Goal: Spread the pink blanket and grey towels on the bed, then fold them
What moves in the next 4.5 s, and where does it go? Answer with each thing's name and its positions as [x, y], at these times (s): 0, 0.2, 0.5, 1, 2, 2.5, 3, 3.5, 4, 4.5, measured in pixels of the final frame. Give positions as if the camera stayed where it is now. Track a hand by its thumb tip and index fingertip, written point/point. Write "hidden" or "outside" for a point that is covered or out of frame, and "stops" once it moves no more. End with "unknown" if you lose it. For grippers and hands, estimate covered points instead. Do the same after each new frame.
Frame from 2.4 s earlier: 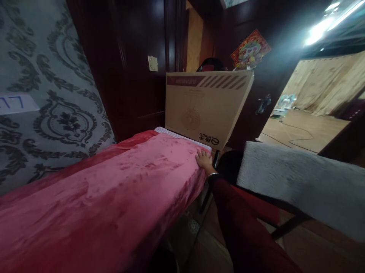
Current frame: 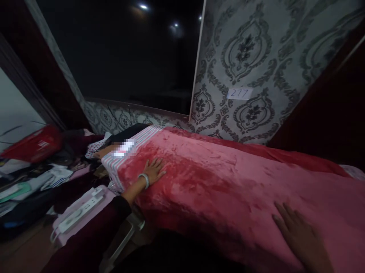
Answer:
pink fleece blanket: [240, 190] [240, 190] [240, 190] [240, 190] [240, 190] [240, 190] [233, 196] [222, 190] [234, 190] [240, 193]
left hand: [169, 173]/[170, 163] [151, 166]/[151, 158] [138, 162]/[138, 157] unknown

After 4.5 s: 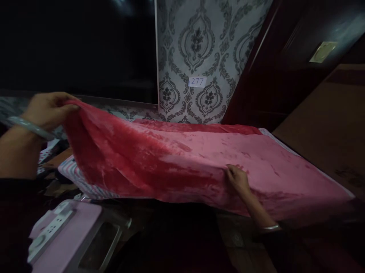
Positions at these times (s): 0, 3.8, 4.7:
pink fleece blanket: [208, 163] [208, 161] [204, 156]
left hand: [76, 106]/[79, 103] [122, 148]/[119, 146] [115, 152]/[111, 155]
right hand: [226, 167]/[221, 167] [196, 174]/[191, 169] [181, 176]/[177, 173]

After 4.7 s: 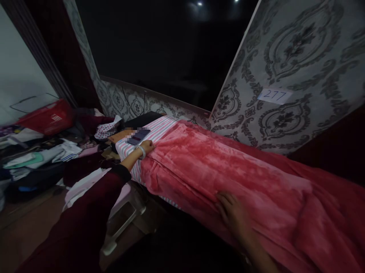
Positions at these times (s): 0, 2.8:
left hand: [158, 144]/[154, 145] [176, 135]/[170, 133]

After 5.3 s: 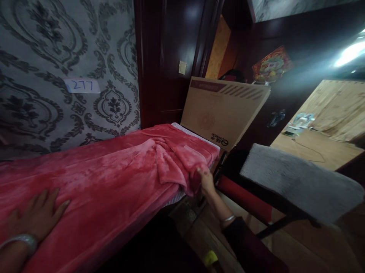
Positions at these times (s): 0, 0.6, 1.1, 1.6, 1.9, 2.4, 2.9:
pink fleece blanket: [100, 186] [106, 185] [84, 201] [84, 201] [87, 204] [81, 203] [89, 195]
right hand: [196, 167]/[198, 170] [204, 119]/[205, 122] [121, 204]/[105, 202] [156, 192]/[149, 190] [162, 194]/[160, 194] [174, 237]/[163, 222] [198, 198]/[190, 195]

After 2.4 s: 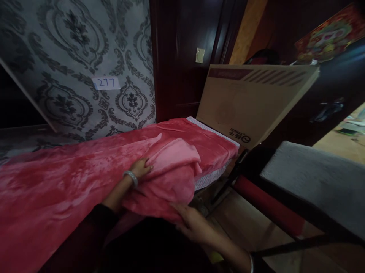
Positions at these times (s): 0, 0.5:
left hand: [150, 165]/[149, 161] [109, 167]/[110, 165]
right hand: [178, 224]/[169, 209] [203, 193]/[194, 189]

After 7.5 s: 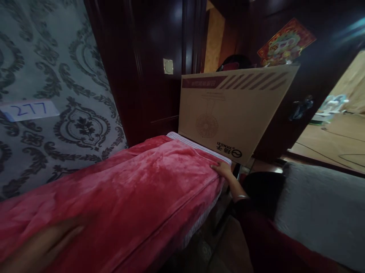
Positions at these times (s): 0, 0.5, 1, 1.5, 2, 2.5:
pink fleece blanket: [108, 209] [121, 202] [124, 196] [143, 189] [159, 181] [154, 190]
right hand: [211, 165]/[213, 165] [213, 167]/[215, 168] [214, 166]/[216, 166] [215, 167]/[216, 166] [221, 157]/[223, 157] [219, 162]/[222, 162]

